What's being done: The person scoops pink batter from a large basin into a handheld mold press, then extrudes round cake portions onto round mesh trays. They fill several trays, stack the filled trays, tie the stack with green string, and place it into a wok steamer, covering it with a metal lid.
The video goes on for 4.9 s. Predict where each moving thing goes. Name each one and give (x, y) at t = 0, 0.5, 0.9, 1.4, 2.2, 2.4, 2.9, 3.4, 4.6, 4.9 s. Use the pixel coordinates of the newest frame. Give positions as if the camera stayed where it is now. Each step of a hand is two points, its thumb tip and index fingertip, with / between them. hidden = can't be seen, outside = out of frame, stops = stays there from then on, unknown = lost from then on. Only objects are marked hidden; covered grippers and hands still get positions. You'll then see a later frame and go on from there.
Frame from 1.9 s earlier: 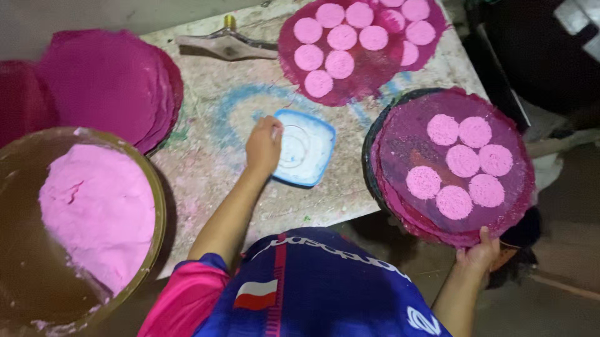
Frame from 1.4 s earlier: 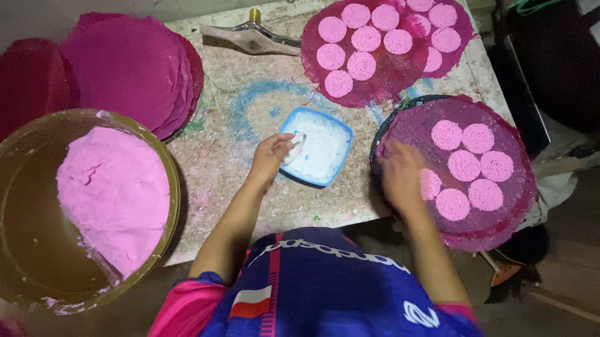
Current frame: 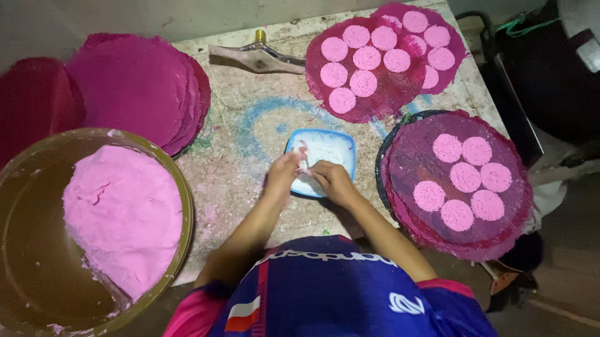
stack of round mesh trays with pink cakes: (456, 183) (456, 183) (456, 183) (456, 183) (463, 189) (423, 159) (331, 161) (258, 147) stops
white ring mold: (303, 159) (302, 165) (314, 163) (402, 173) (412, 172) (412, 172) (412, 172) (297, 169) hidden hidden
handheld mold press: (258, 58) (258, 58) (258, 58) (258, 58) (258, 58) (258, 58) (258, 58) (258, 58) (200, 195) (182, 264)
left hand: (302, 159)/(307, 153) (302, 159)/(308, 156) (296, 166)/(299, 160) (390, 185)/(396, 184) (371, 153)/(373, 142) (316, 146)/(313, 131) (263, 181)/(242, 151) (294, 191)/(288, 142) (231, 203)/(208, 176) (216, 275)/(218, 238)
right hand: (313, 175)/(310, 172) (314, 176)/(310, 170) (317, 175)/(318, 173) (483, 229)/(483, 221) (505, 245)/(514, 229) (477, 210)/(483, 193) (408, 176)/(405, 164) (429, 176)/(432, 167) (250, 174)/(227, 163) (215, 230)/(184, 212)

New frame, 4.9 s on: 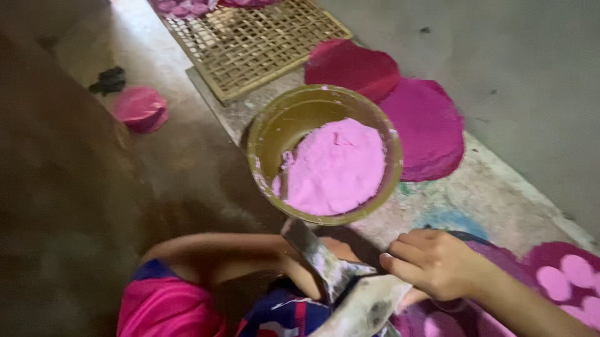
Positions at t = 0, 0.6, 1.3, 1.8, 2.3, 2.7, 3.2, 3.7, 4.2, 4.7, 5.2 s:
handheld mold press: (352, 290) (290, 180) (284, 143) (271, 143) (269, 156) (271, 158) (272, 156) (280, 170) (285, 166) (278, 151) (291, 165)
batter knife: hidden hidden hidden hidden (299, 207) (312, 220) (330, 238) (347, 193) (324, 185) (315, 166) hidden
left hand: (341, 316)/(369, 299) (276, 184)/(294, 190) (298, 155)/(295, 143) (286, 151)/(278, 133) (288, 162)/(285, 150) (289, 160)/(284, 147) (290, 158)/(284, 142) (300, 179)/(302, 144) (296, 178)/(303, 165) (290, 162)/(293, 138) (289, 174)/(299, 148)
right hand: (394, 309)/(387, 265) (400, 215)/(382, 195) (319, 153)/(326, 141) (303, 161)/(311, 137) (321, 216)/(324, 210) (317, 192)/(320, 196) (351, 237)/(335, 221) (363, 203)/(358, 191) (348, 212)/(346, 194) (346, 194)/(342, 176) (309, 181)/(309, 172)

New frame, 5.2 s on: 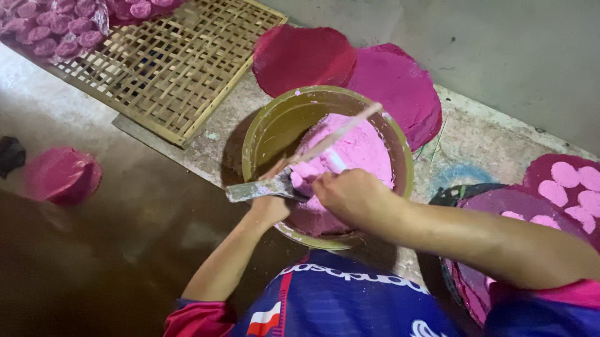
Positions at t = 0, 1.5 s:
handheld mold press: (295, 178) (347, 192)
left hand: (293, 186)/(294, 157) (325, 218)/(337, 196)
right hand: (333, 191)/(328, 181) (405, 156)/(387, 113)

